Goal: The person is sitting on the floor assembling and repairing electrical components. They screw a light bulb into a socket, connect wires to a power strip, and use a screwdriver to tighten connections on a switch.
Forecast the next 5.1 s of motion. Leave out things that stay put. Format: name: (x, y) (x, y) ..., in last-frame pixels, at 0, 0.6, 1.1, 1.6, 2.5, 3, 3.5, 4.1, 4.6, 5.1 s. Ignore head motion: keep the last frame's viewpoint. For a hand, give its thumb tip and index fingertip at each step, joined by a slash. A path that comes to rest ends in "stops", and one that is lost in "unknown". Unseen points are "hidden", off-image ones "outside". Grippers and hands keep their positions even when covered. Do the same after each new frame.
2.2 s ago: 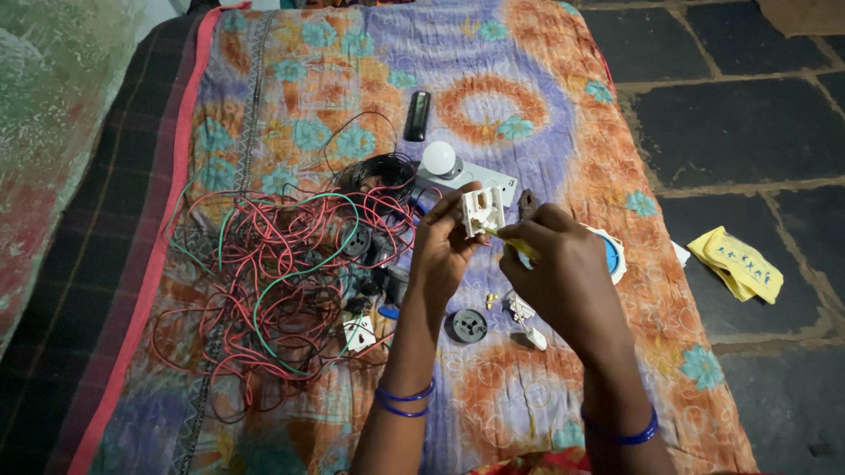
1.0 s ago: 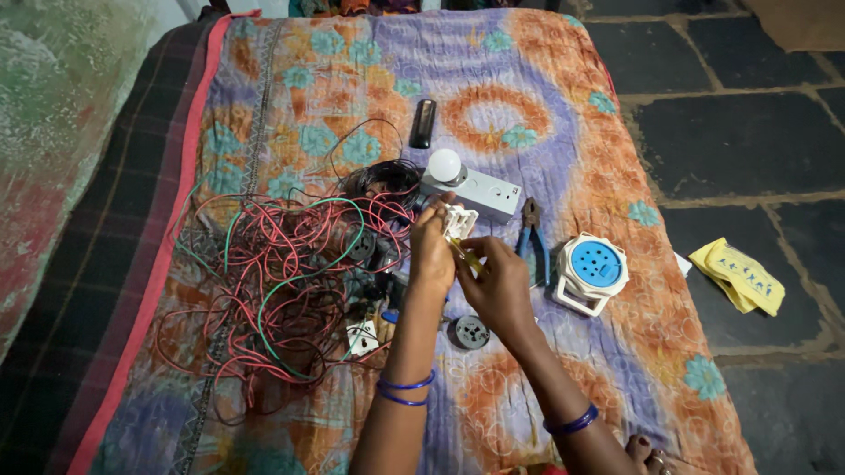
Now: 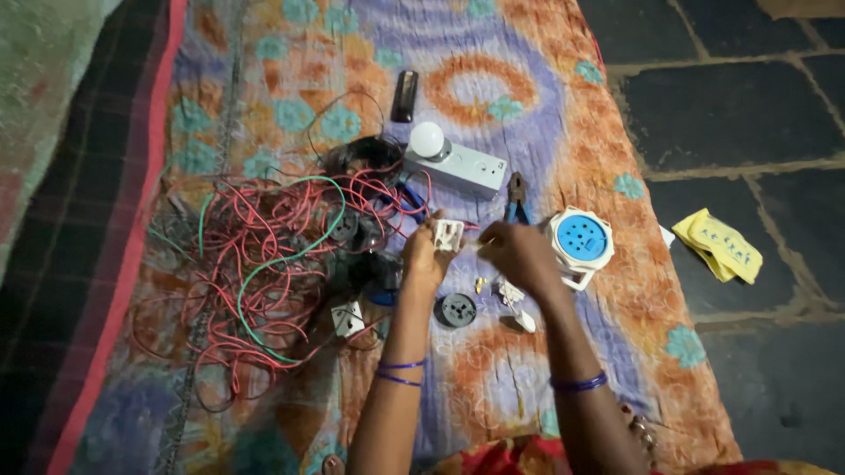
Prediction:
white socket switch module: (448, 235) (450, 225) (455, 218) (459, 216) (468, 211) (468, 211) (469, 212) (470, 204) (470, 209) (467, 216)
yellow screwdriver: (486, 244) (519, 266) (525, 242) (533, 207) (489, 217) (482, 221) (485, 219) (484, 213) (482, 217) (540, 199)
small brass terminal: (479, 285) hidden hidden (486, 219) hidden hidden hidden hidden hidden (489, 216)
left hand: (432, 220)/(442, 212) (439, 210)/(454, 218) (454, 225)/(457, 211) (457, 219)/(456, 208) (453, 207)/(463, 208) (453, 204)/(466, 208) (454, 204)/(471, 207) (454, 200)/(465, 200) (456, 206)/(468, 201) (448, 218)/(452, 203)
right hand: (486, 246)/(488, 236) (485, 280)/(491, 278) (489, 277)/(494, 272) (502, 219)/(501, 212) (484, 221)/(481, 213) (483, 225)/(478, 218) (480, 223)/(485, 221) (480, 220)/(480, 213) (494, 220)/(485, 212) (506, 213)/(513, 210)

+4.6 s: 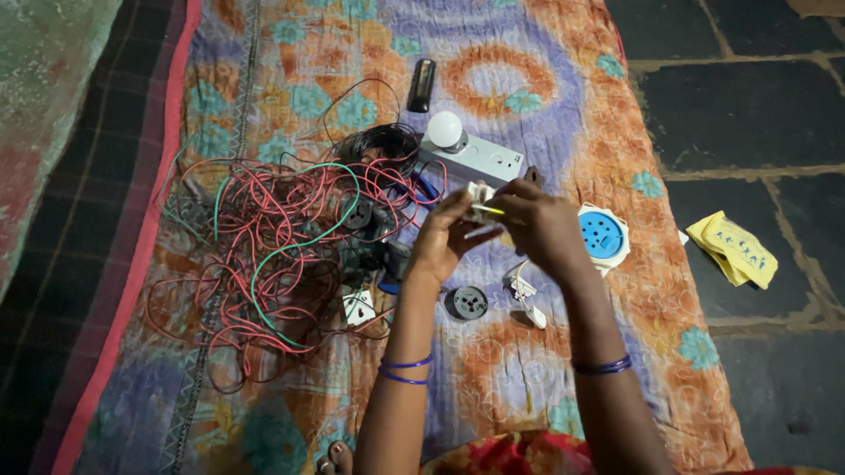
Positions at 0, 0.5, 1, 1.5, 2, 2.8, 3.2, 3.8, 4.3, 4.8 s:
white socket switch module: (481, 202) (477, 209) (481, 209) (482, 210) (478, 213) (469, 215) (471, 216) (470, 215) (462, 213) (454, 203)
yellow screwdriver: (492, 210) (553, 194) (533, 192) (509, 193) (533, 195) (520, 201) (516, 203) (515, 203) (504, 201) (516, 202)
left hand: (467, 198)/(478, 194) (458, 210)/(462, 195) (462, 219)/(463, 197) (468, 222)/(465, 199) (463, 210)/(464, 194) (486, 219)/(490, 206) (486, 217)/(485, 205) (485, 220)/(470, 202) (481, 212)/(470, 201) (461, 206)/(464, 199)
right hand: (505, 213)/(496, 205) (517, 207)/(525, 204) (508, 209)/(517, 204) (496, 207)/(508, 207) (507, 207)/(508, 201) (494, 214)/(498, 210) (495, 218)/(497, 211) (496, 221)/(497, 212) (496, 223)/(500, 204) (496, 218)/(498, 199)

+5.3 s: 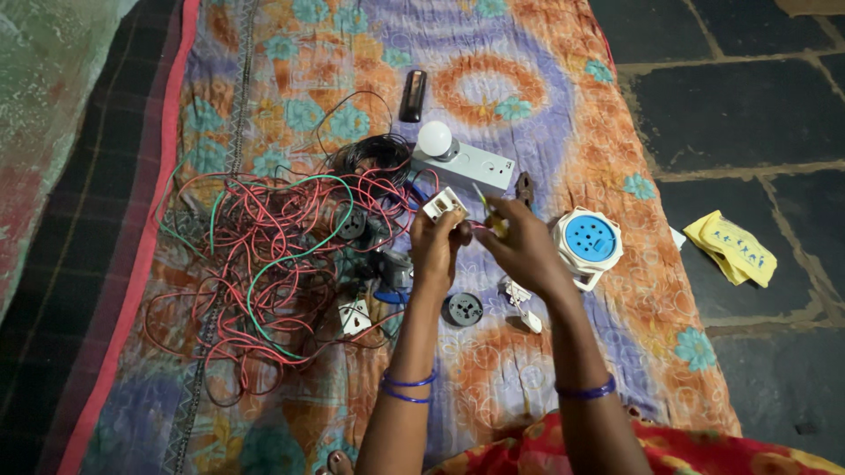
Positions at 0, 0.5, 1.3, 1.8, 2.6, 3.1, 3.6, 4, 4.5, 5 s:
white socket switch module: (445, 207) (445, 209) (455, 211) (439, 211) (447, 216) stops
yellow screwdriver: (491, 215) (496, 238) (491, 231) (481, 233) (469, 232) (466, 233) (464, 234) (459, 229) (475, 217) (490, 205)
left hand: (456, 210)/(453, 202) (414, 193)/(441, 192) (434, 195)/(453, 195) (414, 195)/(434, 194) (423, 206)/(445, 195) (432, 209)/(445, 205) stops
right hand: (481, 229)/(487, 203) (487, 245)/(484, 225) (482, 233)/(479, 221) (476, 238)/(475, 224) (465, 238)/(462, 221) (454, 228)/(461, 236) (457, 237)/(463, 225) (451, 231)/(459, 226) (454, 230)/(465, 235) (456, 226)/(463, 225)

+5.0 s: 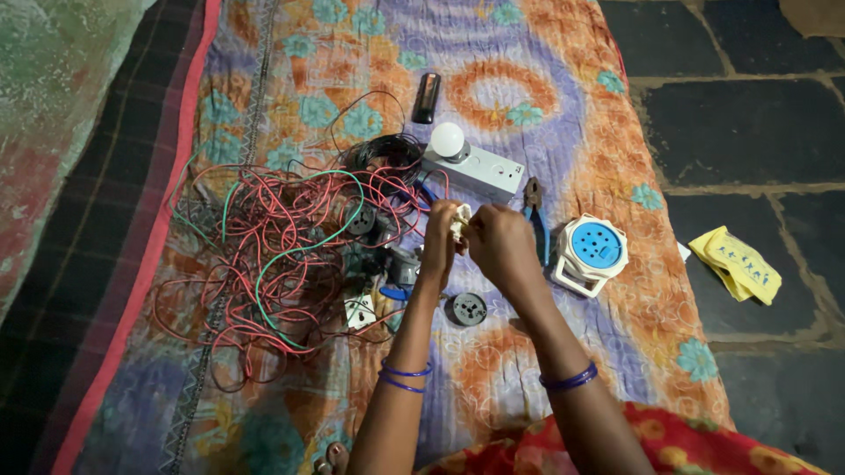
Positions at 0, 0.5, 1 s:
yellow screwdriver: (505, 207) (520, 196) (487, 218)
right hand: (469, 226)/(476, 225) (506, 207)/(511, 224) (471, 228)/(475, 225)

